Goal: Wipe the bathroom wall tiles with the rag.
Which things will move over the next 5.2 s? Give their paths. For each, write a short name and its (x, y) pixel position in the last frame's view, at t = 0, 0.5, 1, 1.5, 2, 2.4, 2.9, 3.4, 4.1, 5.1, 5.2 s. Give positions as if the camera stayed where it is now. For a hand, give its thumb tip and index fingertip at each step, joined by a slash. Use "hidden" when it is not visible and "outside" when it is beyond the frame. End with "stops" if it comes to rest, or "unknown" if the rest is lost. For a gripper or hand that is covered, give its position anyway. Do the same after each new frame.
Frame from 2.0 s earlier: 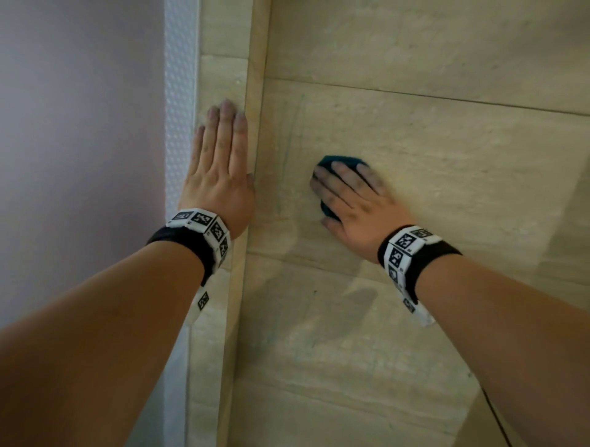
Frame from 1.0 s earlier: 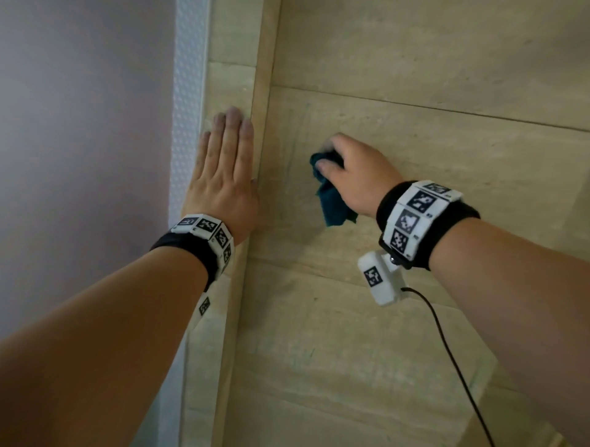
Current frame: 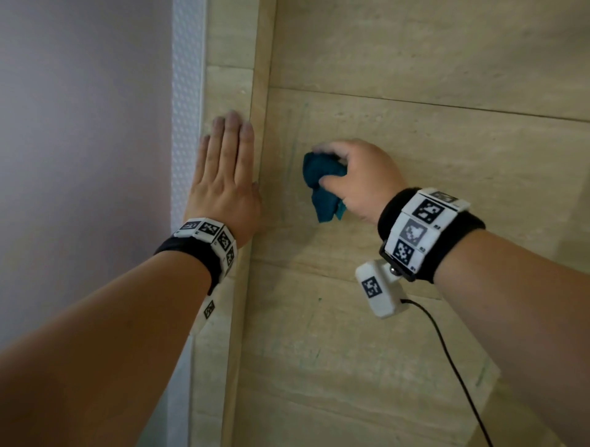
dark teal rag: (324, 182) (331, 166) (330, 162) (338, 172) (322, 131) (338, 125) (342, 123) (287, 215) (281, 229) (439, 138) (431, 135)
right hand: (324, 177)/(314, 147) (349, 159)/(327, 138) (344, 162)/(332, 154) (332, 200)/(329, 158) (311, 164)/(311, 118) (325, 159)/(332, 111) (325, 155)/(332, 107) (287, 241)/(274, 206) (274, 257)/(269, 220) (401, 160)/(444, 122) (388, 153)/(433, 116)

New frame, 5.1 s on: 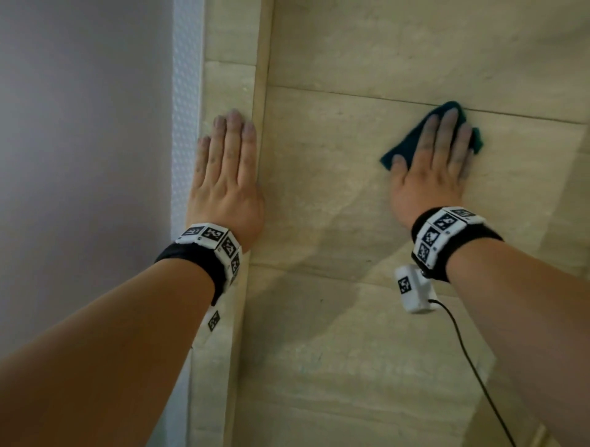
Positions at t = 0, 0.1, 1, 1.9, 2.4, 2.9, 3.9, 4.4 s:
dark teal rag: (437, 137) (429, 134) (482, 142) (411, 116) (541, 155) (381, 183) (390, 237) (424, 168)
left hand: (246, 181)/(239, 124) (250, 180)/(240, 124) (261, 184)/(242, 123) (241, 198)/(250, 125) (352, 167)/(316, 121) (342, 169)/(314, 124) (323, 202)/(301, 157) (323, 203)/(302, 156)
right hand: (401, 159)/(441, 122) (388, 152)/(430, 116) (442, 163)/(487, 123) (384, 148)/(409, 101) (500, 173)/(544, 137) (355, 214)/(374, 172) (370, 266)/(387, 226) (390, 189)/(425, 149)

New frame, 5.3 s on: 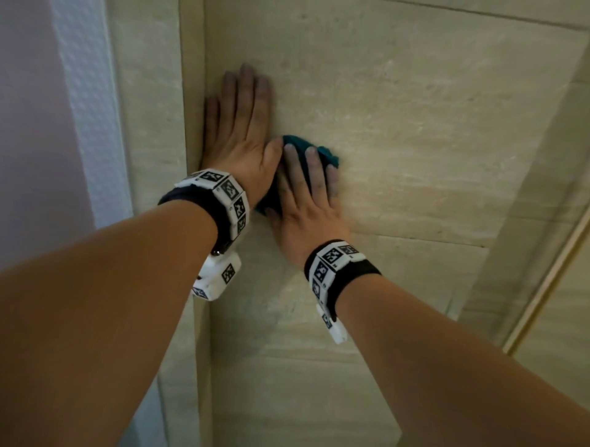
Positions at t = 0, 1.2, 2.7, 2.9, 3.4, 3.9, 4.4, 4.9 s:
dark teal rag: (297, 169) (493, 212) (472, 257) (473, 259) (517, 273) (493, 310) (455, 338) (472, 360)
left hand: (276, 139)/(260, 79) (311, 135)/(277, 75) (396, 117)/(360, 52) (396, 116)/(362, 52) (374, 172)/(355, 104) (434, 292)/(413, 279) (435, 324)/(430, 315) (420, 314)/(425, 316)
right hand: (274, 207)/(282, 160) (475, 245)/(485, 199) (483, 243)/(474, 234) (483, 245)/(465, 244) (538, 235)/(509, 251) (526, 268)/(487, 270) (488, 303)/(463, 305) (474, 350)/(454, 349)

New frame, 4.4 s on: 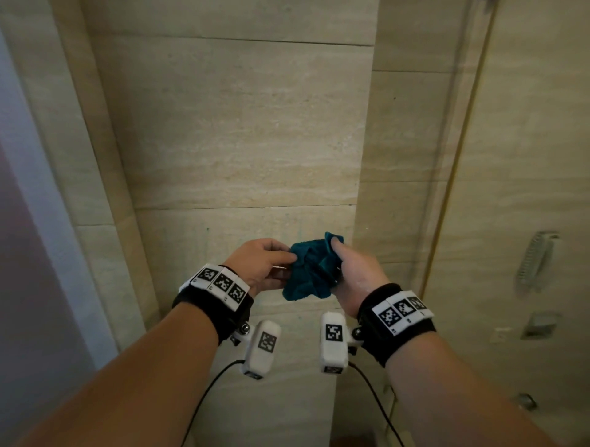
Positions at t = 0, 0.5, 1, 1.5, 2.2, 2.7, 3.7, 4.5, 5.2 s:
dark teal rag: (313, 268) (335, 284) (367, 268) (361, 219) (351, 213) (352, 210) (340, 266) (351, 216) (334, 248)
left hand: (294, 260)/(291, 254) (288, 256)/(293, 257) (288, 235)/(273, 195) (303, 211)/(283, 184) (299, 215)/(281, 186) (299, 215)/(281, 188) stops
right hand: (331, 240)/(319, 245) (332, 276)/(326, 280) (363, 259)/(376, 250) (361, 214)/(369, 203) (353, 208)/(359, 199) (352, 206)/(358, 194) (336, 272)/(339, 260) (347, 216)/(356, 206) (332, 254)/(335, 242)

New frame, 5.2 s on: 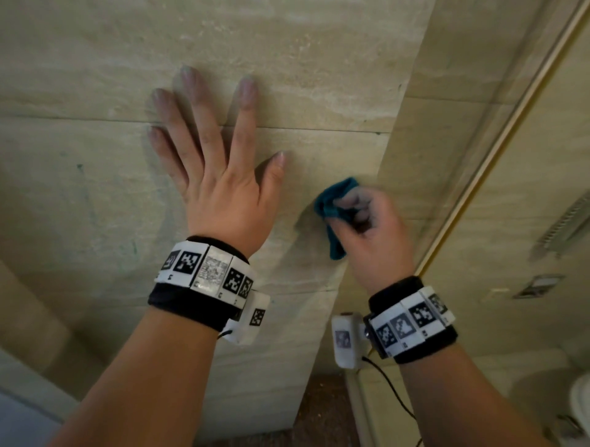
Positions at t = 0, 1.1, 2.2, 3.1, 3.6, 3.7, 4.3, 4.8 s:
dark teal rag: (336, 212) (319, 211) (300, 186) (272, 180) (270, 229) (284, 143) (247, 298) (233, 114)
left hand: (279, 148)/(237, 90) (177, 210)/(114, 158) (182, 220)/(90, 171) (178, 202)/(102, 168) (166, 206)/(101, 168) (162, 208)/(99, 168) (146, 230)/(101, 174) (100, 202)/(3, 154)
right hand: (332, 221)/(342, 203) (314, 223)/(316, 201) (298, 204)/(297, 180) (271, 202)/(266, 180) (272, 246)/(257, 227) (278, 163)/(276, 136) (258, 311)/(236, 303) (228, 136)/(224, 105)

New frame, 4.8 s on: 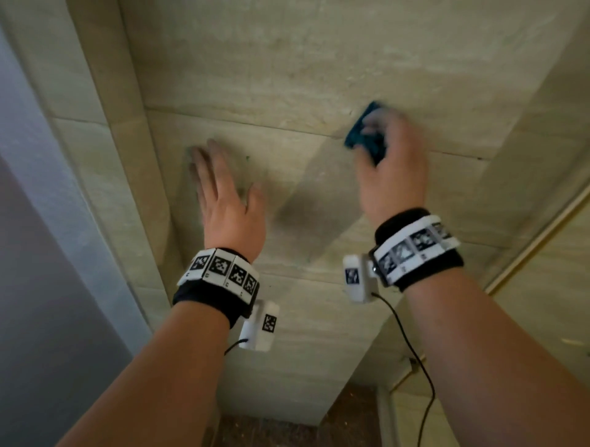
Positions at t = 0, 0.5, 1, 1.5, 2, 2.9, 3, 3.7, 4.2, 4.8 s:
dark teal rag: (367, 133) (301, 262) (280, 186) (285, 179) (242, 162) (205, 115) (198, 167) (182, 84) (211, 262) (225, 249)
left hand: (255, 184)/(210, 144) (235, 207)/(209, 147) (208, 222)/(188, 153) (209, 222)/(192, 154) (177, 229)/(151, 168) (134, 183)/(84, 137) (132, 186)/(87, 141) (133, 199)/(94, 148) (143, 204)/(96, 148) (145, 201)/(97, 149)
right hand: (359, 148)/(362, 126) (308, 275)/(291, 267) (279, 205)/(270, 190) (284, 192)/(275, 175) (243, 183)/(233, 166) (209, 140)/(195, 116) (210, 193)/(191, 178) (182, 114)/(171, 85) (219, 279)/(205, 271) (229, 268)/(215, 259)

